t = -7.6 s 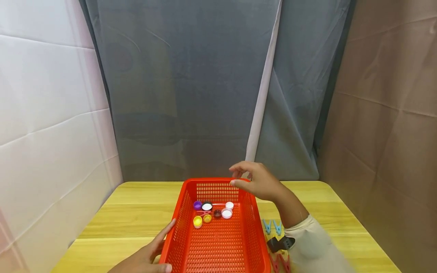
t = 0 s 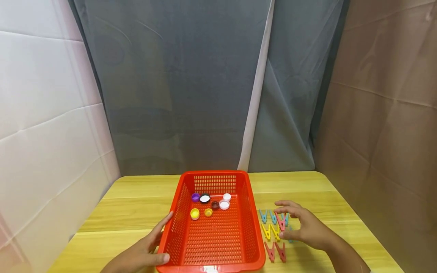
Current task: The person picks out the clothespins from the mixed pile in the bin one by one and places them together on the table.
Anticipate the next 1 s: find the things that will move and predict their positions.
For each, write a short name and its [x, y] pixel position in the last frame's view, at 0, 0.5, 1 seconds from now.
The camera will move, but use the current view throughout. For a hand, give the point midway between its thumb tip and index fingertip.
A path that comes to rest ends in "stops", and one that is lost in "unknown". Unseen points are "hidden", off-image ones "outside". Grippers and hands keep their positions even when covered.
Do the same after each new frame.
pink clothespin: [281, 221] [289, 235] [292, 246]
right hand: [265, 221] [274, 237] [278, 246]

